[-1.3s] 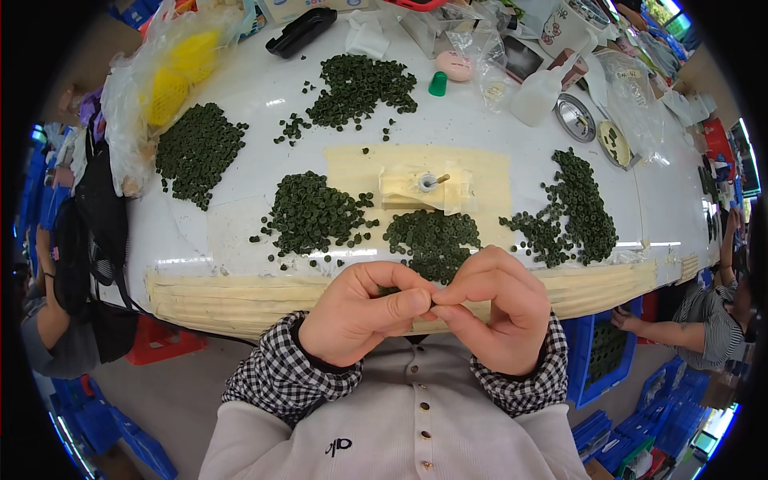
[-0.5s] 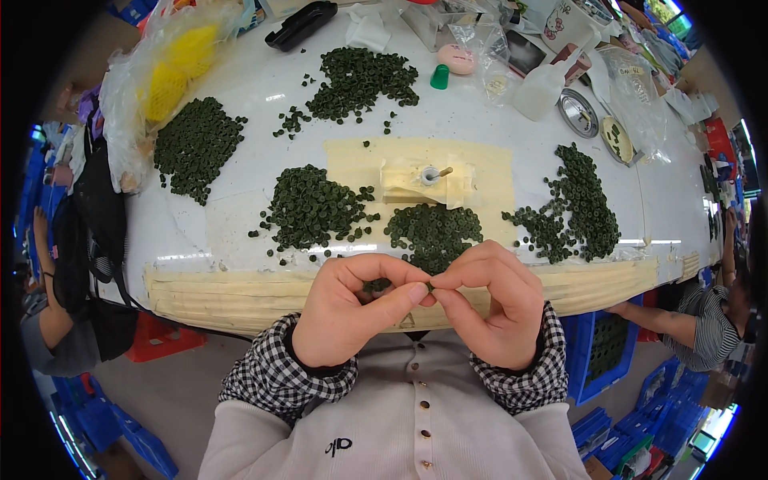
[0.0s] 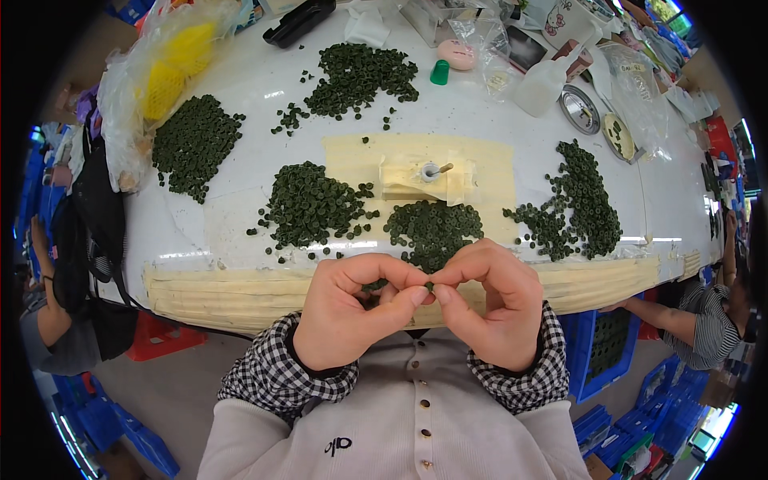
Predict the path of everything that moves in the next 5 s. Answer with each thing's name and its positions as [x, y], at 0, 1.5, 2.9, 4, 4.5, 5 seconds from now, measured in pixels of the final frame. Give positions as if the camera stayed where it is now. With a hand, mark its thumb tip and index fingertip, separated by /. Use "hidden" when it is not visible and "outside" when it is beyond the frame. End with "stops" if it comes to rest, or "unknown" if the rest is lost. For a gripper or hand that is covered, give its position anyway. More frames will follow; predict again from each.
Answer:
handful of small dark green caps: [374, 286] [351, 301] [361, 272] [367, 287] stops
small dark green cap: hidden hidden [400, 262] [421, 288] stops
left hand: [415, 295]/[422, 286] [353, 250]/[389, 237] [385, 265]/[402, 251] [408, 298]/[411, 276] [409, 294]/[419, 290] [412, 290]/[416, 288]
right hand: [442, 288]/[444, 279] [446, 255]/[452, 246] [453, 262]/[459, 252] [434, 294]/[435, 281] [434, 295]/[439, 280] [435, 294]/[443, 281]

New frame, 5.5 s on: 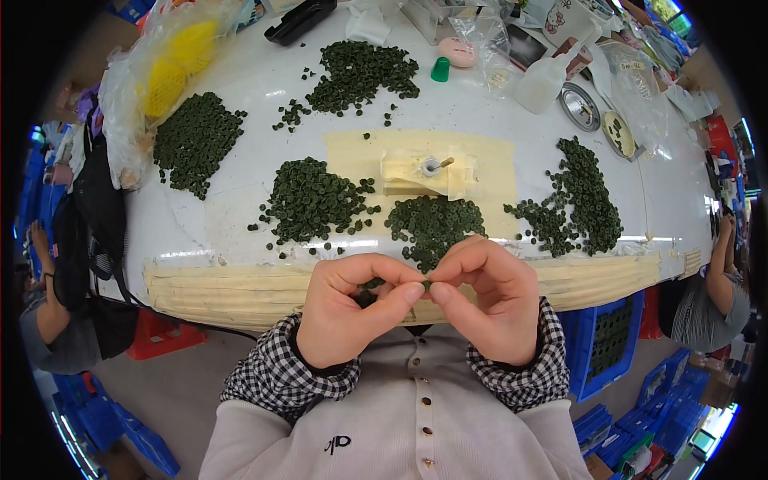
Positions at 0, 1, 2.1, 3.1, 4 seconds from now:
handful of small dark green caps: [368, 290] [318, 286] [351, 286] [370, 272] [370, 273]
left hand: [413, 291]/[417, 285] [319, 232]/[341, 211] [345, 236]/[384, 244] [386, 267]/[398, 265] [393, 274]/[404, 263]
right hand: [437, 292]/[438, 276] [441, 253]/[449, 246] [462, 251]/[465, 240] [452, 272]/[450, 256] [448, 276]/[449, 266]

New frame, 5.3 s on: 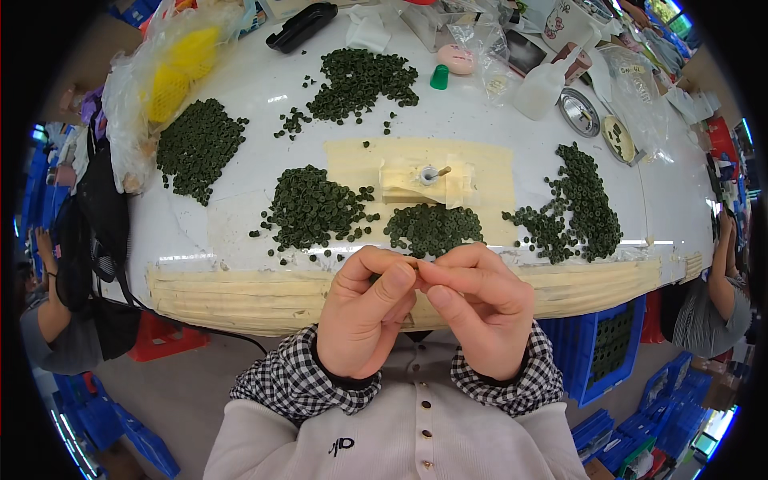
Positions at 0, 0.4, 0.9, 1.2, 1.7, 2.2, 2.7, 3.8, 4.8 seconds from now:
handful of small dark green caps: hidden hidden [380, 300] [379, 295] [375, 299] [374, 299] [368, 280] [339, 297] hidden
small dark green cap: [416, 269] [431, 280] [434, 301] [434, 299] [432, 298] [433, 295] [412, 272] hidden hidden
left hand: [393, 267]/[405, 276] [410, 274]/[421, 282] [426, 305]/[439, 296] [421, 304]/[431, 298] [417, 300]/[426, 296] [419, 301]/[426, 292] [390, 274]/[404, 271] [338, 251]/[366, 238] [393, 281]/[420, 270]
right hand: [433, 297]/[424, 267] [440, 293]/[438, 269] [442, 306]/[444, 288] [443, 306]/[442, 290] [437, 303]/[444, 293] [443, 300]/[446, 289] [455, 278]/[460, 266] [458, 260]/[456, 248] [439, 290]/[441, 277]

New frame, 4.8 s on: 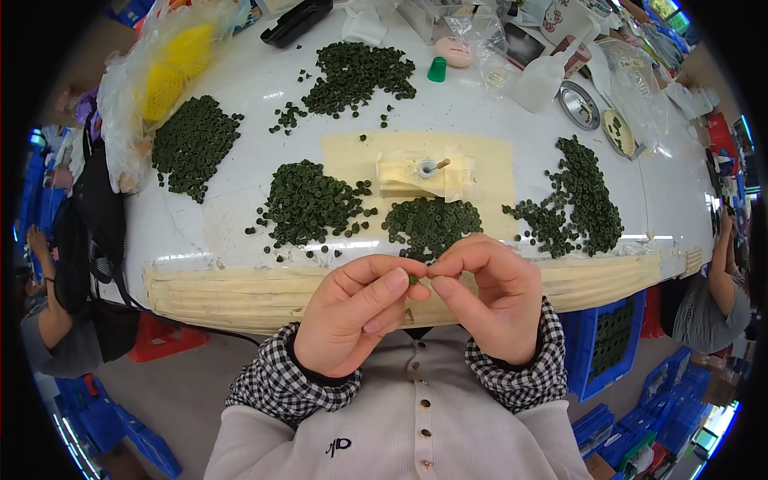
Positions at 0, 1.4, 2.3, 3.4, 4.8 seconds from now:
handful of small dark green caps: hidden hidden [376, 300] [375, 301] [332, 295]
small dark green cap: [413, 280] [422, 279] [430, 306] [431, 303] hidden
left hand: [391, 277]/[419, 265] [402, 278]/[421, 272] [420, 309]/[424, 304] [420, 304]/[427, 302] [340, 251]/[356, 260]
right hand: [439, 286]/[440, 273] [442, 285]/[438, 275] [442, 309]/[445, 300] [441, 304]/[442, 294] [485, 263]/[489, 256]

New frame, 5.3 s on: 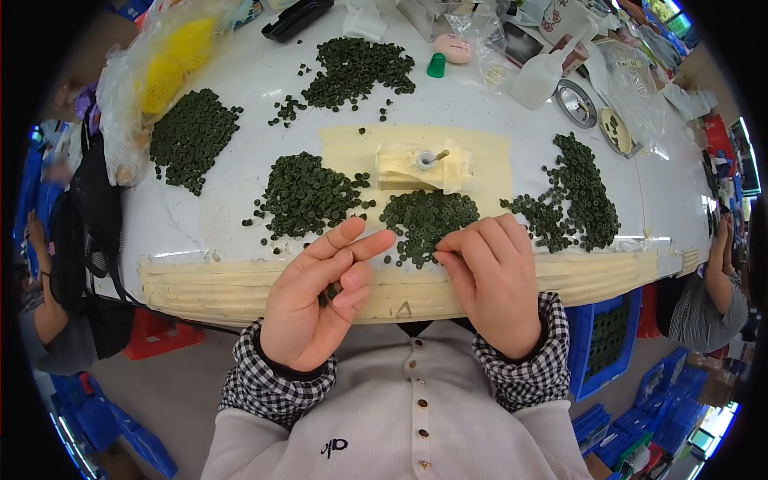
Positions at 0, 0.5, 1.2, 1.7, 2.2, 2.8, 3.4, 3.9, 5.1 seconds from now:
handful of small dark green caps: [328, 293] [349, 298] [366, 283] [380, 271] [373, 277] [365, 287] [359, 291] [377, 295] [365, 297]
small dark green cap: hidden hidden hidden [407, 272] [410, 276] [418, 283] [420, 279] [427, 316] [421, 292]
left hand: [336, 249]/[360, 223] [357, 245]/[390, 230] [379, 262]/[410, 257] [392, 276]/[407, 264] [395, 285]/[407, 264] [407, 293]/[409, 279] [412, 294]/[412, 276] [416, 316]/[419, 304] [409, 295]/[414, 293]
right hand: [450, 256]/[454, 247] [474, 241]/[472, 229] [466, 252]/[468, 239] [440, 282]/[446, 270] [444, 285]/[446, 272] [440, 281]/[446, 269] [439, 292]/[441, 278] [434, 315]/[443, 301] [437, 295]/[437, 278]

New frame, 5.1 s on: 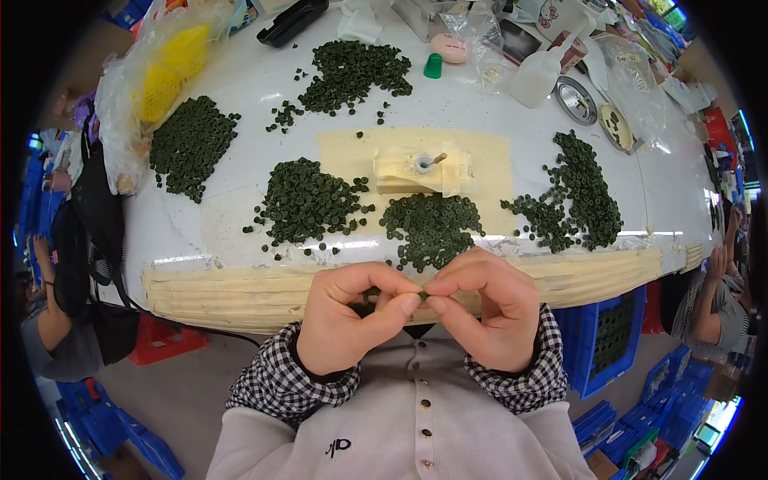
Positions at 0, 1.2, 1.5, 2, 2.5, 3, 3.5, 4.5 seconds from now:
handful of small dark green caps: [366, 301] [345, 306] [351, 305] hidden hidden hidden [390, 260] [378, 281]
left hand: [410, 299]/[415, 297] [349, 245]/[381, 239] [371, 256]/[396, 236] [391, 257]/[413, 248] [397, 259]/[422, 244] [411, 226]/[437, 215] [422, 258]/[438, 236] [434, 277]/[434, 257]
right hand: [438, 299]/[438, 282] [453, 248]/[463, 243] [470, 246]/[472, 238] [463, 251]/[464, 232] [470, 246]/[471, 226] [473, 223]/[479, 213] [464, 260]/[469, 249] [457, 260]/[457, 247]

